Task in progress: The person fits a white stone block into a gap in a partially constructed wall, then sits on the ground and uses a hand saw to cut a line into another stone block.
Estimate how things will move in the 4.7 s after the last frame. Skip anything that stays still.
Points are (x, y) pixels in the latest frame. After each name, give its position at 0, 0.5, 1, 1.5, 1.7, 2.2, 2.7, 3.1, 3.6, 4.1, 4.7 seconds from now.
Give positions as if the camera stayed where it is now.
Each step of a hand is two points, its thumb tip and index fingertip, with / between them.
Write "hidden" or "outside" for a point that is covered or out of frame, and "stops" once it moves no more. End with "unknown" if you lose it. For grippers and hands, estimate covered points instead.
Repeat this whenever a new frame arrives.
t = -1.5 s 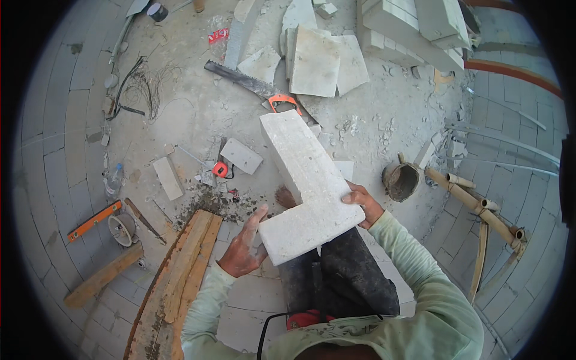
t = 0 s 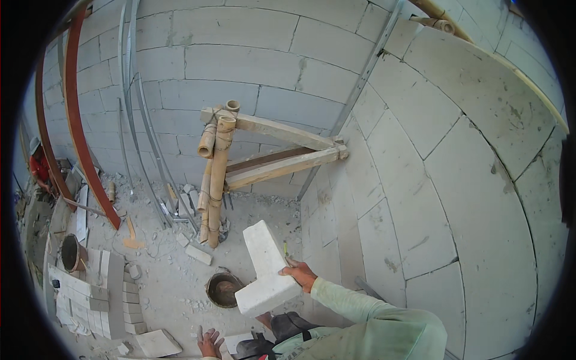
L-shaped white stone block: (266, 270) (282, 256) (259, 238) (298, 215) (333, 192) (366, 189) (391, 188) (407, 150) (418, 87) (424, 64) (449, 21)
left hand: (205, 334)/(200, 328) (239, 270)/(250, 267) (197, 248)/(226, 225) (294, 260)/(291, 204) (341, 230)/(320, 159) (380, 219)/(358, 162) (413, 227)/(397, 161) (442, 202)/(436, 127) (443, 126)/(446, 64) (378, 37)/(387, 42) (410, 12)/(420, 19)
right hand: (280, 271)/(284, 258) (300, 258)/(307, 247) (298, 260)/(285, 255) (332, 251)/(316, 237) (348, 231)/(331, 219) (349, 252)/(389, 226) (372, 232)/(424, 220) (401, 203)/(445, 200) (436, 137)/(459, 146) (440, 97)/(448, 94) (487, 20)/(497, 28)

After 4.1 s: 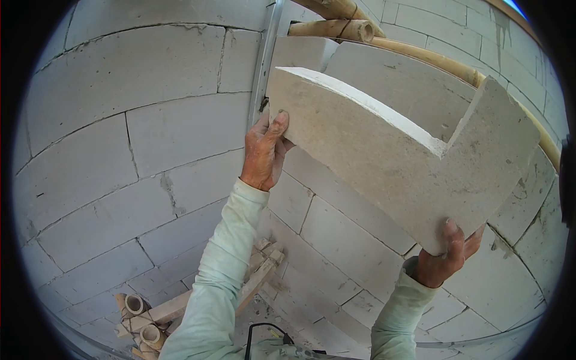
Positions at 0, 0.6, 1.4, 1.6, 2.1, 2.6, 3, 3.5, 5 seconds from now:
L-shaped white stone block: (405, 157) (414, 35) (427, 25) (425, 28) (425, 33) (422, 37) (422, 39) (427, 36) (431, 36)
left hand: (281, 108)/(287, 99) (323, 24)/(331, 31) (354, 19)/(350, 29) (355, 24)/(348, 33) (355, 27)/(344, 26) (349, 30)/(343, 24) (343, 30)/(338, 23) (323, 62)/(300, 44) unknown
right hand: (442, 214)/(458, 213) (508, 57)/(497, 51) (500, 32)/(498, 37) (497, 38)/(493, 41) (495, 53)/(493, 60) (480, 50)/(484, 59) (479, 55)/(480, 60) (476, 57)/(491, 64) (478, 60)/(495, 65)

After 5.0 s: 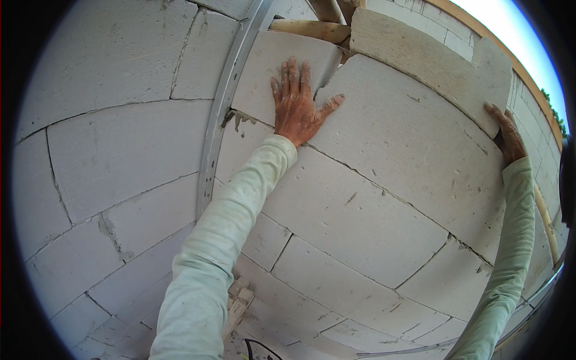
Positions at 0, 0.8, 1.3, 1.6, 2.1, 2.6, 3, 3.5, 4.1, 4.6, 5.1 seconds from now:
L-shaped white stone block: (437, 65) (437, 67) (436, 66) (433, 65) (435, 67) (467, 72) (523, 187) (482, 320) outside outside outside
right hand: (487, 103)/(492, 105) (486, 102)/(491, 106) (485, 103)/(491, 107) (485, 102)/(489, 105) (493, 79)/(484, 85) (528, 87)/(519, 88) (559, 225)/(552, 210) (476, 359)/(477, 347) outside unknown

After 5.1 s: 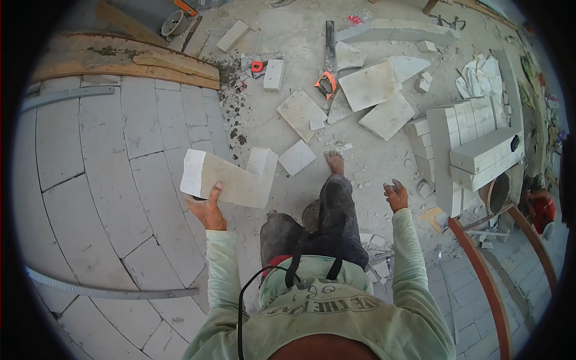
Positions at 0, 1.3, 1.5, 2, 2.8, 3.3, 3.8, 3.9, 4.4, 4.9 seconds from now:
L-shaped white stone block: (230, 178) (262, 168) (263, 158) (266, 140) (270, 141) (272, 138) (270, 139) stops
hand saw with orange handle: (329, 61) (329, 61) (329, 61) (335, 62) (330, 60) (287, 110) (274, 143) (273, 142) (270, 143) (279, 143)
left hand: (221, 183)/(197, 175) (257, 174)/(242, 182) (261, 163)/(245, 171) (263, 145)/(249, 149) (271, 147)/(252, 147) (250, 142)/(249, 144) (247, 141)/(247, 144) (247, 140)/(246, 143) stops
right hand: (385, 185)/(392, 180) (362, 110)/(363, 100) (349, 101)/(350, 91) (328, 88)/(330, 81) (330, 80)/(333, 78) (322, 127)/(321, 119) (308, 150)/(301, 139) (308, 149)/(300, 138) (307, 149)/(299, 141) (316, 152)/(308, 143)

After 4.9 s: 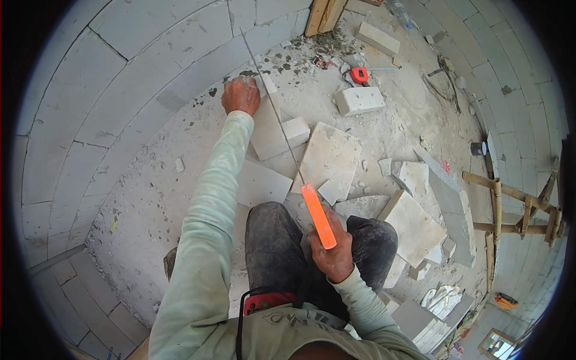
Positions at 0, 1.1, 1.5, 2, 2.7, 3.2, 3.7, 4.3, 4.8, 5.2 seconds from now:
L-shaped white stone block: (272, 122) (265, 122) (270, 128) (273, 130) (275, 130) (275, 135) (273, 129) (276, 130) (270, 128) (270, 129)
hand saw with orange handle: (290, 149) (308, 186) (309, 191) (301, 172) (299, 155) (300, 159) (306, 172) (303, 153) (299, 151) (295, 152)
left hand: (251, 82)/(243, 85) (242, 78)/(233, 83) (247, 86)/(237, 85) (253, 98)/(243, 98) (259, 104)/(249, 104) (258, 106)/(248, 103) (253, 91)/(244, 96) stops
right hand: (312, 229)/(321, 204) (320, 261)/(327, 237) (320, 264)/(328, 242) (318, 241)/(326, 215) (321, 224)/(325, 195) (317, 228)/(323, 199) (319, 247)/(322, 219) (315, 223)/(318, 194) (302, 227)/(310, 195) (295, 222)/(303, 193)

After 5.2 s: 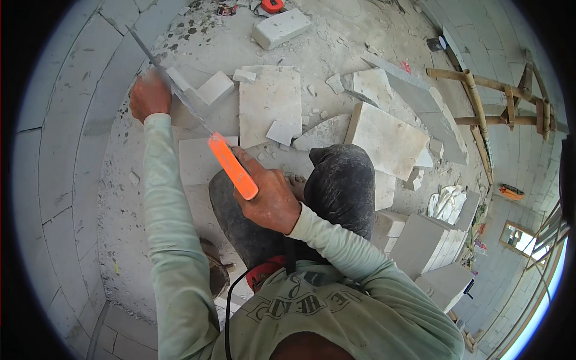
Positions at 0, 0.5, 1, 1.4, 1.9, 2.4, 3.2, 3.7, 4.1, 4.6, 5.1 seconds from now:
L-shaped white stone block: (189, 99) (187, 91) (183, 89) (179, 86) (177, 80) (173, 79) (170, 77) stops
hand saw with orange handle: (196, 117) (217, 139) (216, 137) (216, 135) (192, 95) (185, 89) (178, 89) (168, 82) (172, 84) (191, 101) (213, 128)
left hand: (152, 73)/(147, 81) (147, 64)/(142, 75) (143, 57)/(139, 67) (138, 53)/(136, 63) (141, 49)/(138, 58) (136, 45)/(135, 55) (147, 31)/(132, 48) (134, 34)/(129, 46) (134, 36)/(131, 48) (132, 37)/(128, 46) (125, 37)/(122, 45)
right hand: (243, 187)/(240, 151) (264, 212)/(262, 172) (268, 210)/(265, 172) (271, 205)/(268, 170) (234, 151)/(230, 121) (229, 144)/(227, 114) (216, 138)/(213, 109) (209, 136)/(205, 102) (211, 132)/(208, 104) (233, 160)/(228, 127) (256, 174)/(249, 142)

